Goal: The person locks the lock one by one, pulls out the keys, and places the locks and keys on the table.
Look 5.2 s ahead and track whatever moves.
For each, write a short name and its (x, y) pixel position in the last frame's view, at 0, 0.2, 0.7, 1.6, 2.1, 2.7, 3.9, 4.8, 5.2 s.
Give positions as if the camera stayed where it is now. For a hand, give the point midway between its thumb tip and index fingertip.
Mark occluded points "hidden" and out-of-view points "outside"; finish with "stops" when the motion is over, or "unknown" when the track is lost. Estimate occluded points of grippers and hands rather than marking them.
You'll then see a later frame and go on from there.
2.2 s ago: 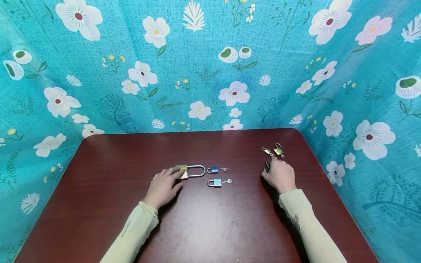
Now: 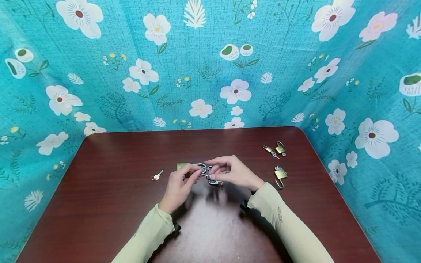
silver padlock: (211, 172) (212, 172) (209, 171) (205, 171) (204, 172) (202, 175) (198, 176) (190, 175) (183, 173)
silver padlock's keys: (220, 181) (221, 176) (219, 173) (214, 172) (213, 172) (209, 175) (209, 174) (206, 177) (198, 181)
left hand: (205, 172) (205, 169) (203, 173) (209, 174) (209, 172) (204, 173) (201, 173) (192, 173) (183, 172)
right hand: (212, 171) (213, 167) (210, 173) (210, 173) (208, 174) (211, 176) (212, 177) (211, 178) (202, 181)

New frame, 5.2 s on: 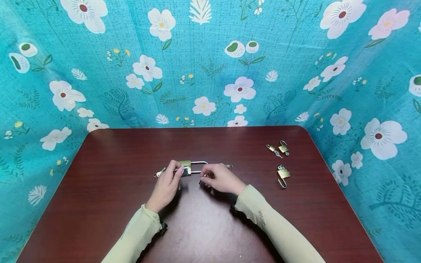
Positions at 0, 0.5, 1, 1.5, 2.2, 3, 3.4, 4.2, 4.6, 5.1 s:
silver padlock: (186, 171) (178, 171) (184, 173) (189, 173) (198, 174) (198, 176) (196, 179) stops
silver padlock's keys: (201, 179) (178, 181) hidden hidden hidden hidden hidden hidden hidden hidden
left hand: (186, 170) (179, 170) (184, 171) (191, 171) (192, 176) (192, 178) (191, 180) (192, 184) (192, 183) (183, 181)
right hand: (205, 180) (184, 179) (190, 173) (191, 174) (202, 177) (202, 179) (201, 181) (202, 184) (205, 179) (248, 165)

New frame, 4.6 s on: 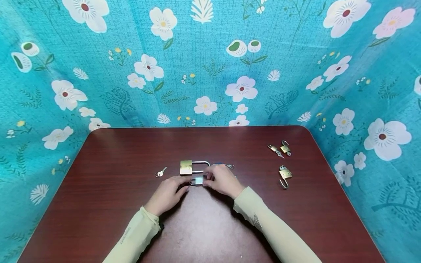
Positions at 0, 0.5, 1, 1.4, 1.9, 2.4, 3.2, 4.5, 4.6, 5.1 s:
medium brass padlock: (285, 174) (285, 174) (285, 174) (285, 173) (285, 168) (269, 159) (249, 160) (197, 174) stops
medium brass padlock's key: (282, 168) (282, 168) (282, 168) (281, 167) (282, 162) (266, 153) (245, 154) (189, 174) stops
left hand: (193, 183) (184, 180) (186, 175) (190, 176) (190, 177) (189, 177) (191, 175) (206, 174) stops
right hand: (206, 179) (250, 165) (286, 169) (287, 173) (288, 169) (271, 160) (251, 162) (205, 178) (207, 181) (212, 179)

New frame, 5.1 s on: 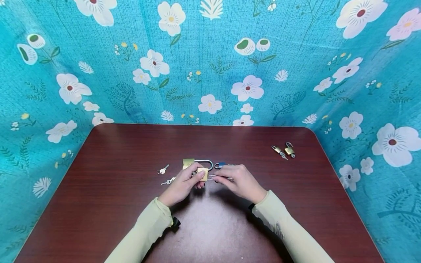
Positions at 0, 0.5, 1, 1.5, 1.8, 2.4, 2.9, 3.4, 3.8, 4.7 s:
medium brass padlock: (203, 174) (206, 176) (207, 176) (208, 178) (210, 180) (211, 181) (217, 176) (214, 180) (210, 184) (202, 189)
medium brass padlock's key: (194, 174) (197, 175) (199, 176) (201, 174) (202, 177) (203, 182) (196, 179) (192, 184) (185, 191) hidden
left hand: (210, 174) (213, 177) (216, 177) (214, 174) (211, 176) (206, 184) (196, 180) (193, 185) (187, 188) (208, 189)
right hand: (216, 179) (222, 180) (218, 177) (211, 175) (212, 178) (214, 179) (219, 175) (217, 180) (213, 184) (205, 189)

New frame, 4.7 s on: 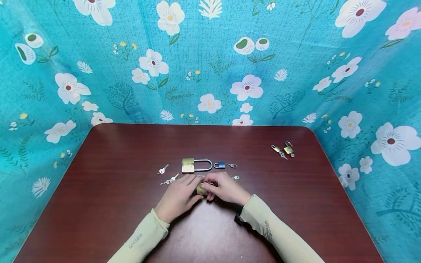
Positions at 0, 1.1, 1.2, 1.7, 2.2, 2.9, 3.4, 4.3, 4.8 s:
small brass padlock: (276, 149) (276, 149) (276, 149) (276, 149) (276, 148) (257, 152) (221, 169) (215, 173) (215, 174)
small brass padlock's keys: (282, 155) (282, 155) (282, 155) (282, 155) hidden hidden hidden hidden (222, 175)
left hand: (207, 189) (198, 190) (198, 190) (198, 190) (198, 190) (202, 186) (210, 180) (212, 174) (211, 177)
right hand: (205, 188) (210, 191) (212, 190) (244, 161) (277, 148) (260, 149) (222, 169) (215, 174) (215, 174)

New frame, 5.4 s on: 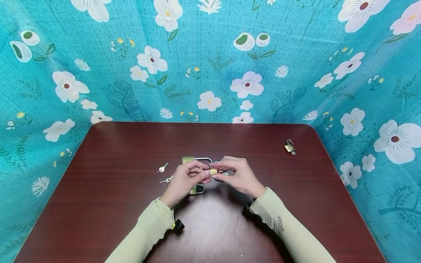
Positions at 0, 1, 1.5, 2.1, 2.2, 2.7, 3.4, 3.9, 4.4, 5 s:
small brass padlock: (213, 172) (210, 173) (208, 172) (208, 174) (208, 173) (210, 176) (212, 177) (213, 188) stops
small brass padlock's keys: (220, 172) (222, 174) (224, 176) (221, 188) stops
left hand: (213, 173) (214, 174) (212, 173) (212, 175) (212, 175) (214, 177) (211, 177) (207, 182) (205, 185) (202, 187)
right hand: (215, 172) (225, 172) (228, 176) (224, 187) (224, 186) (217, 177) (217, 179) (217, 189) (217, 191) (256, 148)

